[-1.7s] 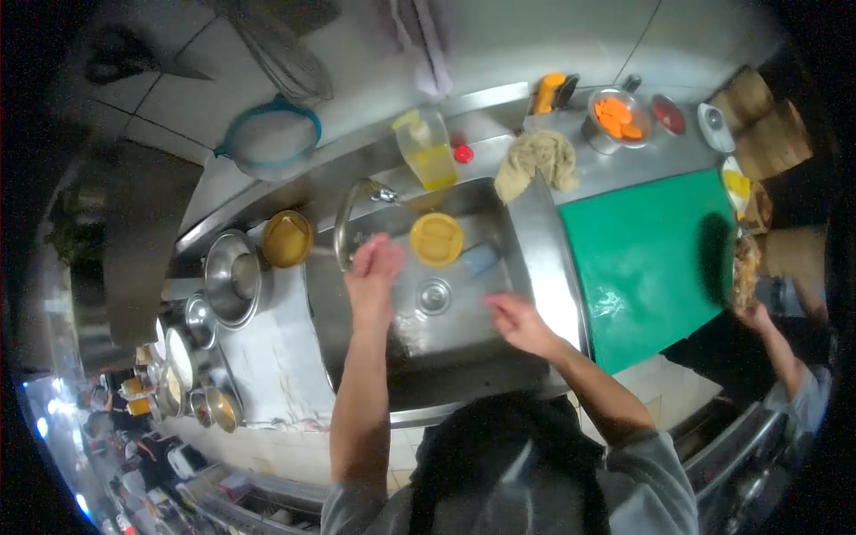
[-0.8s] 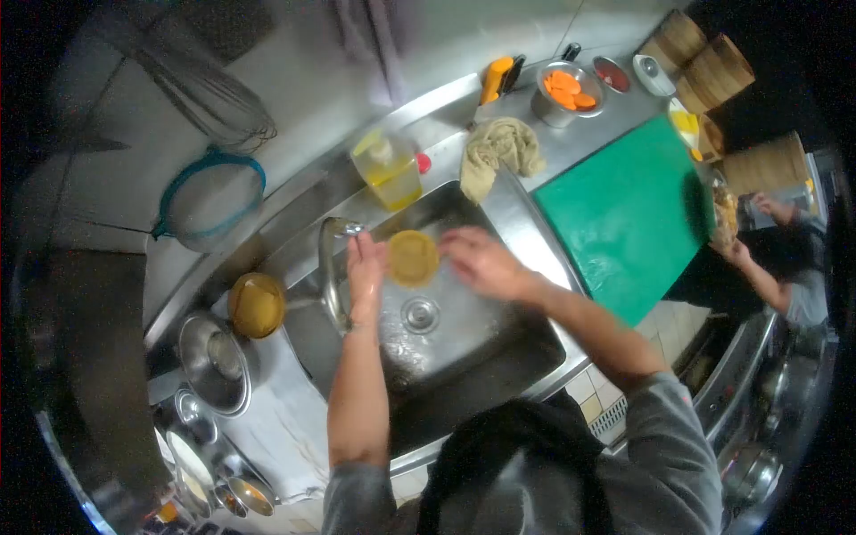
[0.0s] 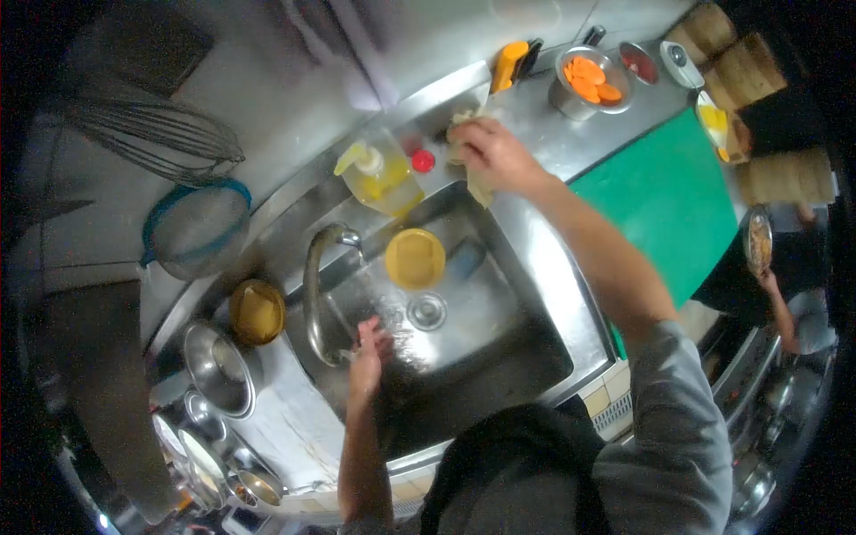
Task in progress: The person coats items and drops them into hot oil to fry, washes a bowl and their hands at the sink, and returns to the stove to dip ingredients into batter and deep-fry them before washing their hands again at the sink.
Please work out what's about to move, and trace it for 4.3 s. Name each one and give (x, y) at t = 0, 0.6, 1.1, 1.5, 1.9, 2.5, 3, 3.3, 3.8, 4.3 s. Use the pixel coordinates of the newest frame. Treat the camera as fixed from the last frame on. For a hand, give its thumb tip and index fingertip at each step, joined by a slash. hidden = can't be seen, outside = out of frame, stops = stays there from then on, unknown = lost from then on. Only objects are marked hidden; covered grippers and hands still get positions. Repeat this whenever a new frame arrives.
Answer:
beige dishcloth: (471, 154) (554, 259) (476, 347) (483, 370) (489, 358) (477, 353) (363, 363) (324, 342) (390, 314) (397, 342)
curved steel faucet spout: (312, 281) (318, 287) (337, 284) (352, 255) (365, 264) (346, 276) (319, 309) (319, 309) (344, 284) (302, 323)
left hand: (360, 323)/(372, 318) (373, 295)/(372, 281) (418, 335)/(433, 319) (359, 263)/(376, 248) (365, 245)/(366, 239) (352, 249)/(357, 243) (332, 357)/(346, 341) (325, 357)/(309, 338) (381, 339)/(365, 312) (332, 335)/(329, 318)
right hand: (466, 152)/(456, 138) (546, 295)/(539, 286) (488, 370)/(477, 357) (494, 376)/(485, 364) (500, 361)/(494, 349) (484, 360)/(473, 347) (343, 366)/(333, 357) (315, 330)/(306, 323) (347, 245)/(358, 236) (370, 293)/(363, 303)

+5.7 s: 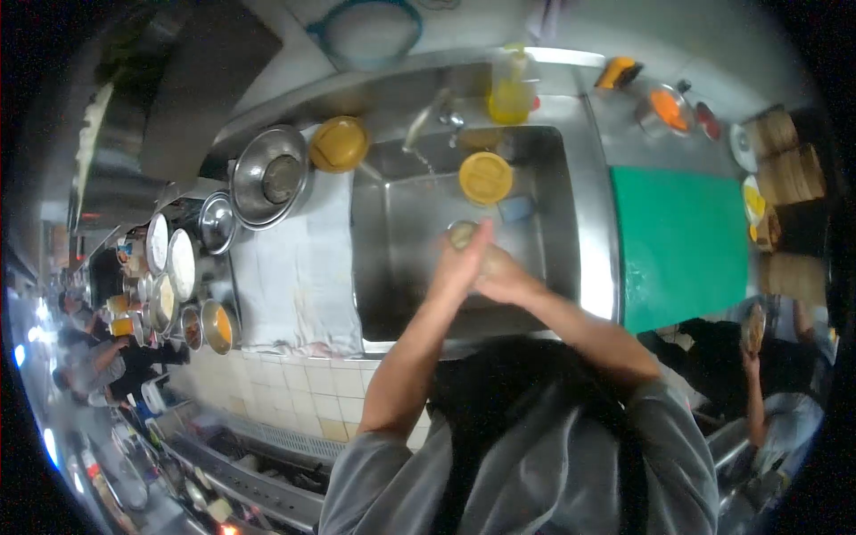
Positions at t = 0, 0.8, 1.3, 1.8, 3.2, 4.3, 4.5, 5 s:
beige dishcloth: (463, 238) (581, 155) (601, 136) (601, 136) hidden hidden hidden hidden
left hand: (486, 226)/(488, 233) (425, 179)/(412, 171) (385, 313)/(358, 288) (503, 473)/(493, 481) (386, 464)/(397, 464) (219, 474)/(224, 475) (244, 472)/(253, 475) (233, 464)/(244, 465)
right hand: (460, 274)/(454, 254) (585, 172)/(598, 139) (533, 269)/(528, 245) (416, 334)/(401, 321) (196, 426)/(199, 422) (186, 394)/(190, 392) (173, 401)/(176, 400) (163, 448)/(165, 447)

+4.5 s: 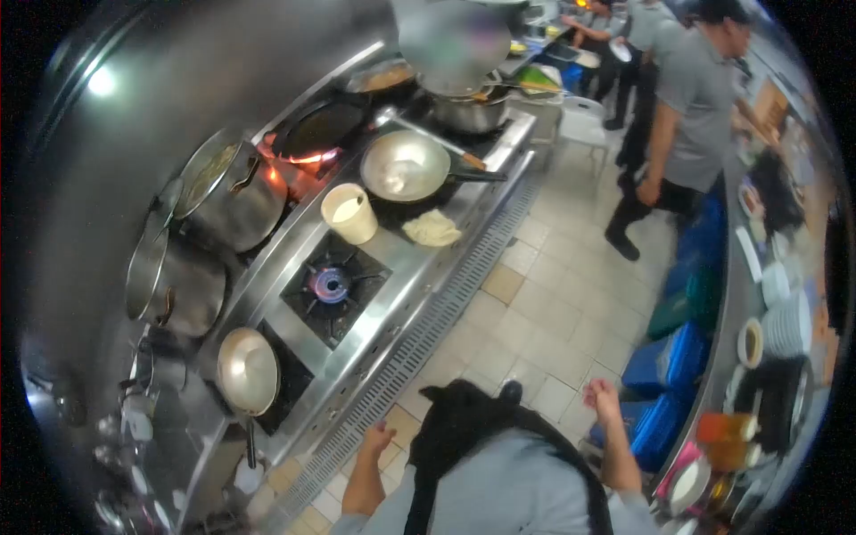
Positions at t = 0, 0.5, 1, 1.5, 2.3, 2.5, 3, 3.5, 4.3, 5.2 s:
mesh skimmer with wooden handle: (451, 81) (451, 81) (451, 81) (451, 81) (446, 68) (440, 47) (405, 39) (400, 39) (367, 61) (403, 52)
left hand: (396, 431)/(387, 424) (420, 399)/(411, 400) (410, 358)/(413, 361) (439, 332)/(438, 337) (443, 307)/(441, 310) (428, 337)/(425, 342) (424, 354)/(421, 358) (433, 336)/(432, 346) (430, 331)/(428, 342) (431, 329)/(425, 338)
right hand: (593, 380)/(590, 383) (541, 226)/(539, 221) (541, 128)/(541, 117) (536, 89)/(532, 69) (506, 97)/(500, 100) (488, 89)/(485, 89) (441, 68)/(439, 60) (420, 63)/(419, 62) (389, 70)/(391, 69) (440, 62)/(440, 62)

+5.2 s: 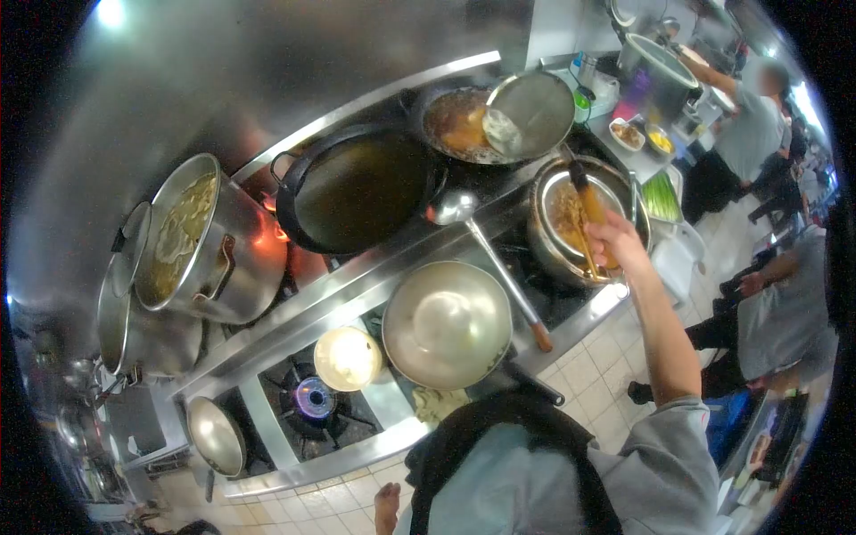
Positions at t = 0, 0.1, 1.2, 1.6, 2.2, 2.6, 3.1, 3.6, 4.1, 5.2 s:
mesh skimmer with wooden handle: (530, 115) (523, 117) (632, 172) (610, 185) (593, 188) stops
left hand: (401, 487)/(393, 484) (400, 485)/(392, 482) (377, 474)/(375, 472) (384, 480)/(384, 478) (366, 478)/(367, 480) (421, 520)/(419, 521) outside outside outside outside
right hand: (589, 226)/(588, 217) (588, 228)/(587, 220) (621, 341)/(627, 323) (601, 315)/(601, 301) (615, 326)/(606, 318) (614, 338)/(619, 329) (602, 319)/(600, 313) (600, 314)/(597, 312) (599, 312)/(596, 312) (599, 322)/(602, 311)

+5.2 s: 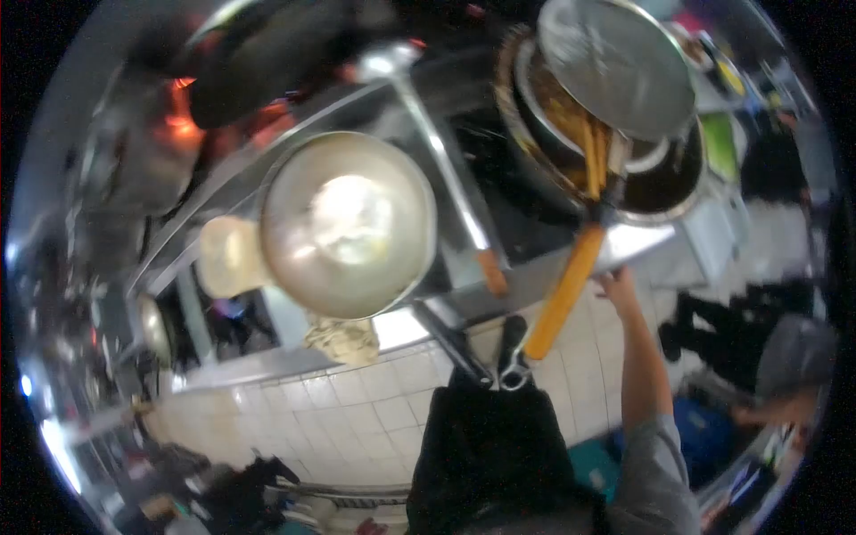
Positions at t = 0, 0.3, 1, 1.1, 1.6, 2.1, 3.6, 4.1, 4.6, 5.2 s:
plastic batter tub: (231, 257) (231, 257) (231, 257) (231, 257) (231, 257) (231, 257) (172, 243) (173, 220) (169, 180) (173, 162)
long batter-coated shrimp: hidden hidden hidden hidden hidden hidden hidden hidden (80, 189) (96, 116)
left hand: (375, 519)/(367, 507) (390, 510)/(376, 503) (396, 492)/(379, 479) (386, 487)/(373, 476) (337, 431)/(319, 415) (220, 337)/(194, 317) (162, 309)/(149, 303) (163, 283)/(149, 275) (153, 241)/(141, 238) (153, 216)/(142, 213)
right hand: (597, 272)/(607, 258) (601, 311)/(614, 289) (596, 357)/(602, 341) (596, 360)/(599, 343) (707, 293)/(701, 275) (542, 415)/(550, 364) (208, 267)/(214, 256) (169, 230)/(177, 223) (73, 173)/(79, 166) (87, 88)/(94, 83)

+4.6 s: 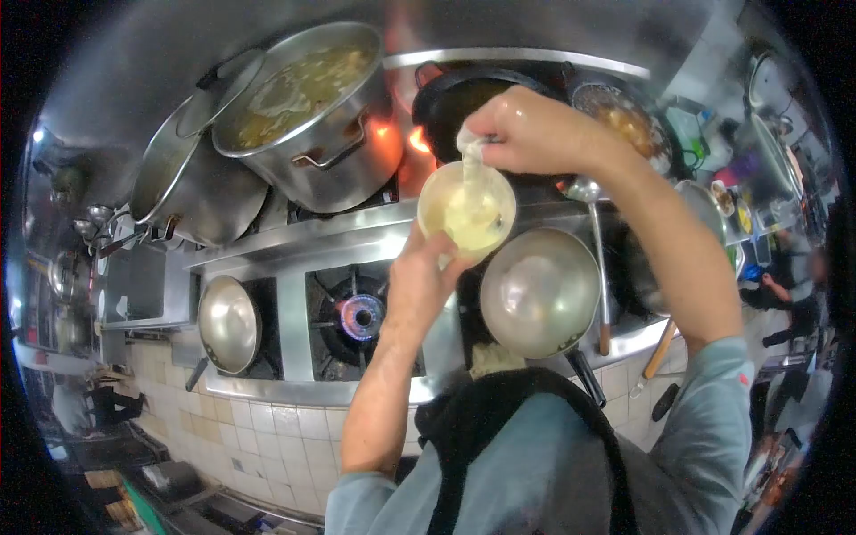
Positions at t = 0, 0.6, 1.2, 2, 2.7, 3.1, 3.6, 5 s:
plastic batter tub: (467, 210) (469, 195) (473, 209) (471, 214) (450, 255) (426, 277) (399, 285) (469, 254)
long batter-coated shrimp: (473, 174) (475, 106) (467, 77) (476, 88) (485, 114) (483, 132) (473, 128) (482, 137)
left hand: (465, 262)/(447, 251) (466, 237)/(448, 227) (470, 248)/(455, 237) (469, 254)/(455, 244) (454, 299)/(436, 291) (436, 316)/(416, 310) (409, 320)/(393, 314) (470, 305)/(455, 295)
right hand: (490, 156)/(484, 152) (489, 70)/(482, 68) (478, 48)/(476, 50) (485, 57)/(484, 57) (497, 89)/(497, 85) (492, 108)/(490, 104) (478, 105)/(476, 103) (479, 288)/(472, 279)

